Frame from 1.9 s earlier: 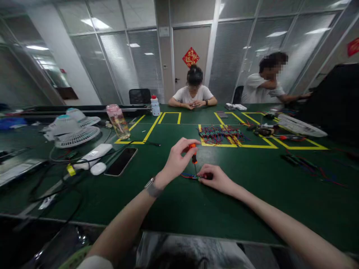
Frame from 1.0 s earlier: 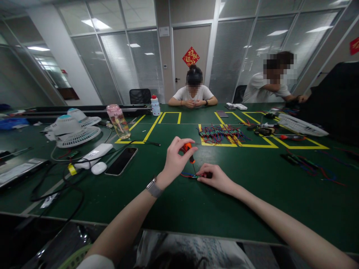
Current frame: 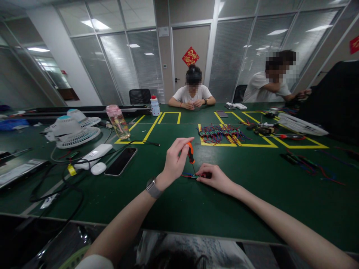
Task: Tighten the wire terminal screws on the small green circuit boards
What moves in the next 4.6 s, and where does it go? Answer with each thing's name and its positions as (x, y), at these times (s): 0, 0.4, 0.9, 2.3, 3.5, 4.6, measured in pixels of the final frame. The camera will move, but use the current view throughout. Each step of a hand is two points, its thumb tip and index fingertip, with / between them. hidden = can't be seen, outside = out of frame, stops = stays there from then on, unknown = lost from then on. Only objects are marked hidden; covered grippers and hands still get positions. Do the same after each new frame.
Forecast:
left hand: (188, 145)/(195, 139) (188, 146)/(195, 138) (189, 147)/(193, 140) (192, 149)/(195, 141) (193, 151)/(199, 144) (194, 151)/(199, 143)

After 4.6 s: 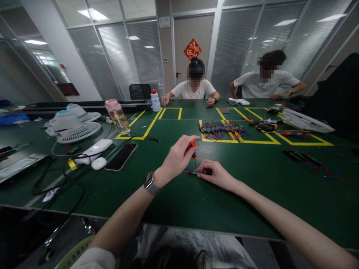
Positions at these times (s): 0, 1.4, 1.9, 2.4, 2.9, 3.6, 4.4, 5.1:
orange and black screwdriver: (194, 153) (189, 166) (189, 164) (187, 164) (188, 160) (190, 164) (181, 153) (181, 155)
small green circuit board with wires: (199, 172) (200, 172) (200, 171) (198, 169) (199, 168) (203, 169) (265, 160) (288, 152)
left hand: (195, 147)/(200, 139) (197, 175)/(194, 169) (196, 168)/(193, 168) (194, 166)/(191, 166) (193, 160)/(190, 162) (195, 166)/(195, 167) (191, 150)/(192, 147) (192, 153)/(193, 149)
right hand: (198, 175)/(197, 174) (204, 193)/(204, 193) (204, 171)/(203, 174) (202, 163)/(197, 162) (199, 174)/(195, 157) (200, 173)/(197, 170) (262, 162)/(263, 163) (283, 154)/(289, 152)

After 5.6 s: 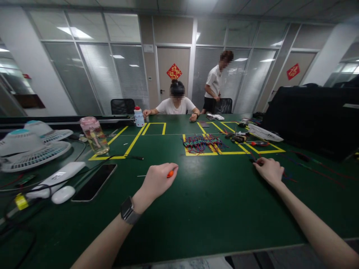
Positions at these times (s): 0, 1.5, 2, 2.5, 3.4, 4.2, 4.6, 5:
orange and black screwdriver: (168, 174) hidden (167, 174) (169, 175) (180, 177) (174, 161) (173, 165) (175, 166)
small green circuit board with wires: hidden hidden (188, 145) (183, 150) hidden (184, 191) stops
right hand: (254, 162)/(257, 164) (203, 150)/(189, 152) (190, 148)/(187, 143) (184, 151)/(184, 152) (193, 191)/(191, 192) (185, 192)/(182, 192) stops

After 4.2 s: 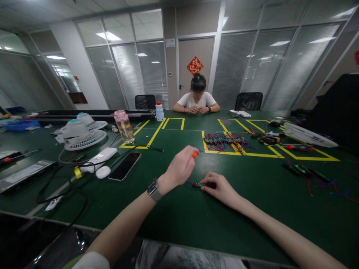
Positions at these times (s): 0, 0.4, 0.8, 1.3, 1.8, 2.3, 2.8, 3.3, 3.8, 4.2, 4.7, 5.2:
orange and black screwdriver: (194, 155) (193, 158) (195, 160) (201, 164) (201, 165) (202, 164) (197, 164) (204, 166) (200, 163) (199, 162) (201, 166) (197, 165)
left hand: (194, 157)/(199, 157) (194, 149)/(192, 145) (196, 151)/(195, 148) (203, 160)/(209, 153) (203, 158)/(209, 156) (208, 157)/(211, 157) (203, 156)/(205, 152) (209, 158)/(216, 155) (203, 155)/(208, 153) (202, 156)/(206, 150) (206, 159)/(212, 158) (201, 158)/(207, 155)

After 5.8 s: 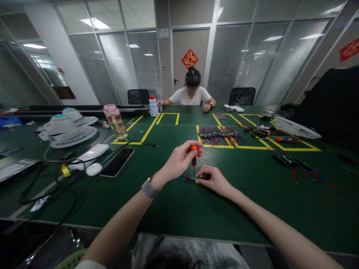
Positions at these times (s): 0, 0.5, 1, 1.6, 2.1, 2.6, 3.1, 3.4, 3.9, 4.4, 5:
left hand: (197, 150)/(203, 147) (198, 151)/(206, 147) (201, 153)/(204, 148) (194, 147)/(199, 141) (193, 148)/(202, 144) (192, 147)/(200, 142) (197, 152)/(198, 151) (193, 147)/(200, 141) (192, 149)/(201, 142) (193, 149)/(199, 140) (196, 150)/(200, 146)

